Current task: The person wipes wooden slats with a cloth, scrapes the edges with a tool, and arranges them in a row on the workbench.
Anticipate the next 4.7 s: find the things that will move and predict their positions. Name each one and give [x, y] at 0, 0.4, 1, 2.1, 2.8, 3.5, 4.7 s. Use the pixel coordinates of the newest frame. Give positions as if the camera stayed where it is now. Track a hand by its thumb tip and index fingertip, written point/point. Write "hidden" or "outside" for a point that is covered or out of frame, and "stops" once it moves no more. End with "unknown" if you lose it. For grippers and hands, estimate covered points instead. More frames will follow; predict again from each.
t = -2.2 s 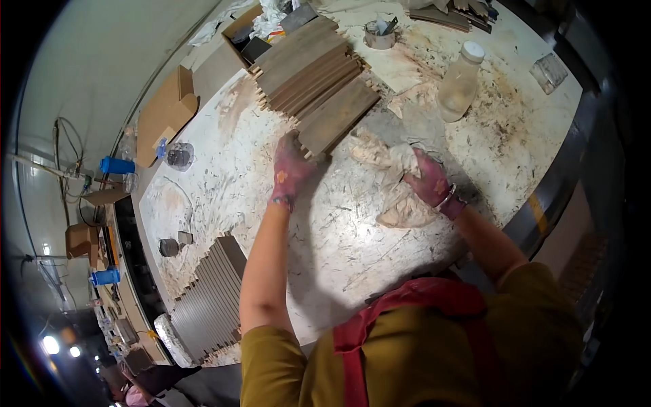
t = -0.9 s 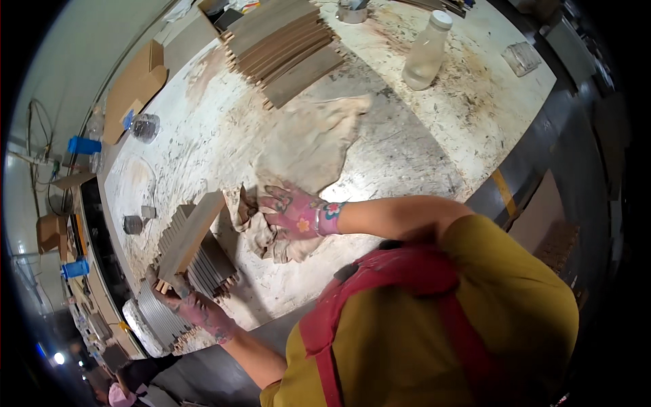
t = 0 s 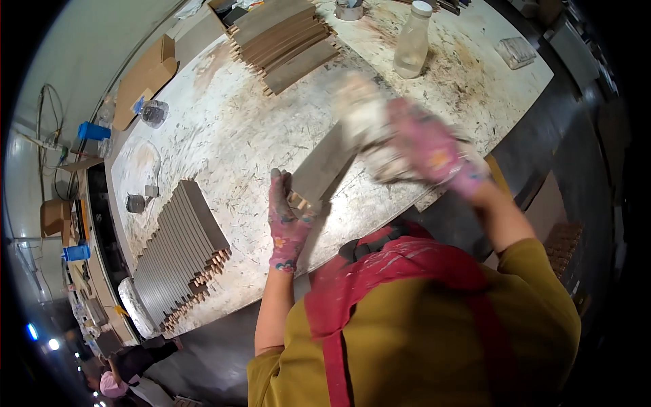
stained beige cloth: [378, 134] [397, 95] [364, 102] [362, 110] [354, 107] [365, 121] [322, 134]
gray-brown wooden slat: [323, 165] [332, 162] [320, 170] [207, 202] stops
gray-brown wooden slat: [301, 66] [301, 66] [301, 66] [301, 66] [294, 117] [302, 172] [274, 187]
left hand: [317, 205]/[274, 173] [323, 205]/[293, 180] [286, 201]/[315, 194] [259, 154]/[247, 131] [294, 147]/[267, 121] [305, 207]/[263, 182] [293, 218]/[242, 200]
right hand: [387, 143]/[388, 116] [378, 103]/[389, 88] [351, 105]/[353, 93] [365, 129]/[365, 105] [353, 116]/[350, 90] [345, 132]/[347, 118] [309, 155]/[311, 127]

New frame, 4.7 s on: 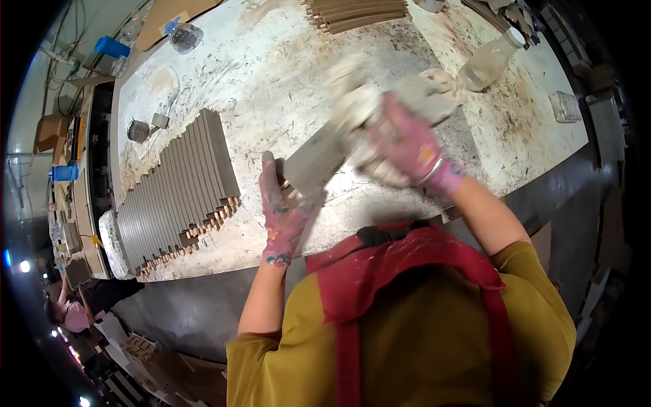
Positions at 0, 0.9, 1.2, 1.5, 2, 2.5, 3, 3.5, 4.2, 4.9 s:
stained beige cloth: [384, 114] [425, 111] [420, 112] [419, 104] [413, 115] [389, 127] [420, 123] [444, 122] [358, 116] [416, 115]
gray-brown wooden slat: [320, 156] [325, 142] [229, 153] [233, 150] stops
gray-brown wooden slat: hidden outside outside outside outside [355, 135] [353, 157] [335, 147] [330, 172] [339, 144]
left hand: [322, 192]/[270, 157] [323, 167]/[319, 130] [222, 146]/[222, 118] [307, 28]/outside [329, 18]/outside [340, 164]/[311, 121] [331, 197]/[296, 155] [319, 187]/[284, 152] [300, 183]/[328, 181] [325, 193]/[307, 169]
right hand: [364, 132]/[373, 103] [426, 114]/[434, 96] [418, 119]/[427, 102] [418, 121]/[427, 106] [419, 122]/[427, 107] [372, 124]/[373, 108] [396, 122]/[407, 113] [432, 109]/[434, 97] [351, 157]/[353, 127] [399, 112]/[405, 102]

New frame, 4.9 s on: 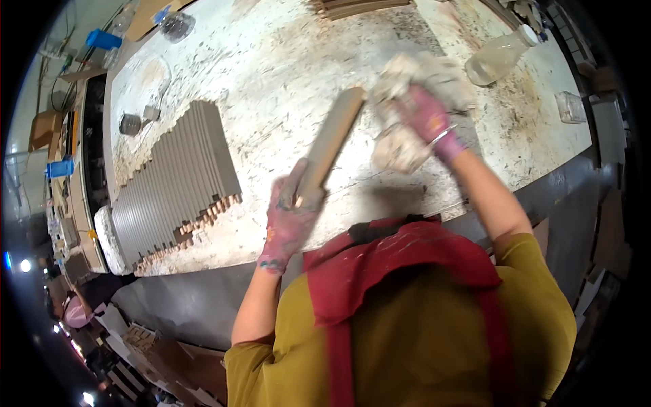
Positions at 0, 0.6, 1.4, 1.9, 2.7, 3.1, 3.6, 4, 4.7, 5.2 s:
stained beige cloth: [412, 107] [414, 94] [392, 102] stops
gray-brown wooden slat: [331, 142] [329, 138] [276, 189] [267, 188] [194, 144] [194, 144] [192, 144] [191, 144] [192, 144] [202, 152]
small thin scraping tool: hidden hidden hidden hidden [132, 139] [142, 134] [151, 152] [163, 151] [164, 146] [145, 127]
left hand: [317, 193]/[298, 167] [314, 181]/[285, 153] [256, 224]/[218, 190] [227, 206]/[218, 172] [136, 140]/[135, 140] [146, 137]/[144, 138] [145, 157]/[146, 151] [155, 154]/[157, 148] [154, 151]/[155, 144] [143, 136]/[143, 131]
right hand: [394, 105]/[400, 95] [408, 105]/[405, 92] [319, 203]/[292, 151] [303, 209]/[298, 155] [205, 169]/[209, 123] [210, 171]/[208, 124] [207, 169]/[207, 123] [207, 170]/[207, 124] [209, 171]/[206, 123] [223, 162]/[236, 145]

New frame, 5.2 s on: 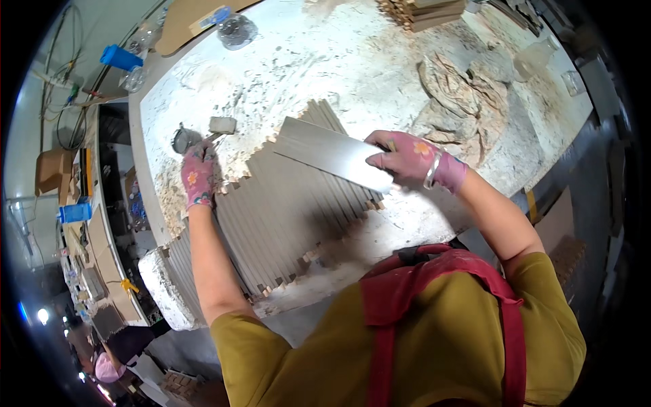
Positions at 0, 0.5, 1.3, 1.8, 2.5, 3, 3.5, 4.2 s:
stained beige cloth: [465, 102] [465, 102] [445, 95] [485, 62] [465, 59] stops
gray-brown wooden slat: [334, 155] [378, 126] [424, 190] [431, 194] [350, 151] [370, 155] hidden hidden
row of gray wooden slats: [277, 209] [277, 209] [277, 209] [277, 209] [277, 209] [270, 225] [259, 244] [271, 246]
left hand: [209, 152]/[207, 146] [371, 182]/[358, 155] [426, 217]/[412, 193] [428, 218]/[415, 198] [264, 145]/[252, 130] [301, 150]/[291, 142] [294, 179]/[281, 160] [206, 224]/[198, 218]
right hand: [370, 161]/[368, 145] [413, 170]/[405, 159] [439, 125]/[431, 115] [463, 94]/[460, 70] [364, 161]/[357, 133] [327, 116]/[318, 112] [340, 140]/[326, 129] [241, 226]/[227, 193]

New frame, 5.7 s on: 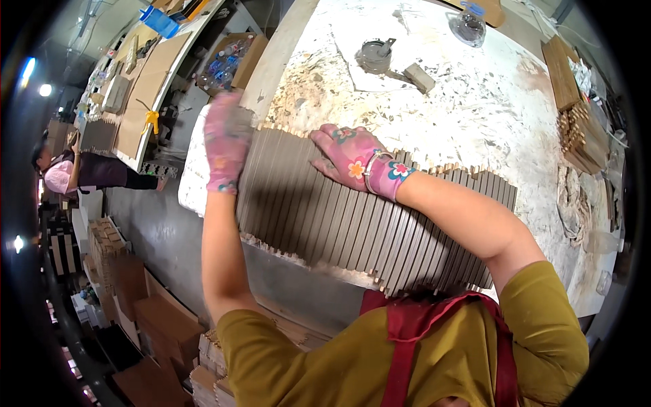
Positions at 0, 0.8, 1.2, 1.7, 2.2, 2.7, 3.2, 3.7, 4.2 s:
row of gray wooden slats: [366, 214] [369, 218] [397, 229] [391, 229] [387, 224] [384, 228] [396, 231] [413, 233] [431, 253]
left hand: [240, 120]/[231, 98] [241, 238]/[218, 221] [408, 166]/[411, 135] [408, 171]/[410, 151] [404, 285]/[418, 269] [360, 261]/[340, 234] [370, 276]/[356, 251] [411, 287]/[416, 254] [451, 312]/[468, 286]
right hand: [319, 163]/[320, 137] [344, 148]/[343, 113] [496, 183]/[494, 160] [489, 199]/[491, 181] [447, 184]/[450, 161] [348, 154]/[349, 129] [391, 133]/[386, 108] [391, 161]/[394, 137] [483, 169]/[475, 147]

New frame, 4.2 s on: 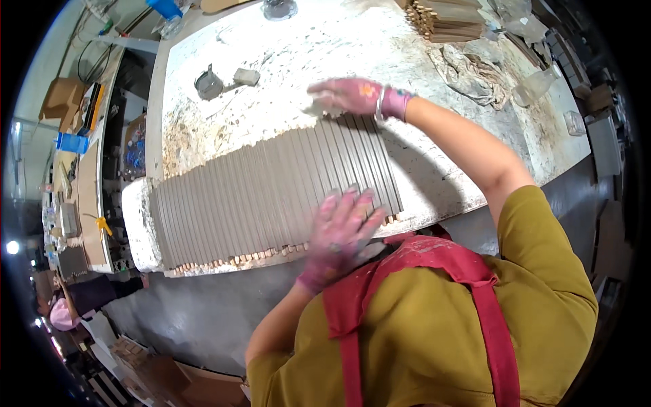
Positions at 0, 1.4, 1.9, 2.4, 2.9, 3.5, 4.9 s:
stained beige cloth: [472, 73] [472, 73] [472, 73] [469, 71] [536, 109] [504, 127] [512, 119]
gray-brown wooden slat: hidden [472, 14] [472, 14] [475, 16] [506, 109] [497, 135] [463, 132]
row of gray wooden slats: [277, 198] [353, 165] stops
plastic bottle with white cap: [535, 88] [532, 85] [546, 78] stops
left hand: [377, 241]/[372, 208] [472, 182]/[479, 163] [442, 47]/[425, 21] [433, 26]/outside [481, 132]/[454, 91] [478, 155]/[457, 112] [439, 176]/[429, 151]
right hand: [313, 107]/[307, 95] [535, 69]/[538, 58] [551, 67]/[554, 58] [479, 89]/[478, 63] [540, 112]/[537, 98] [499, 136]/[498, 118] [510, 135]/[510, 121]

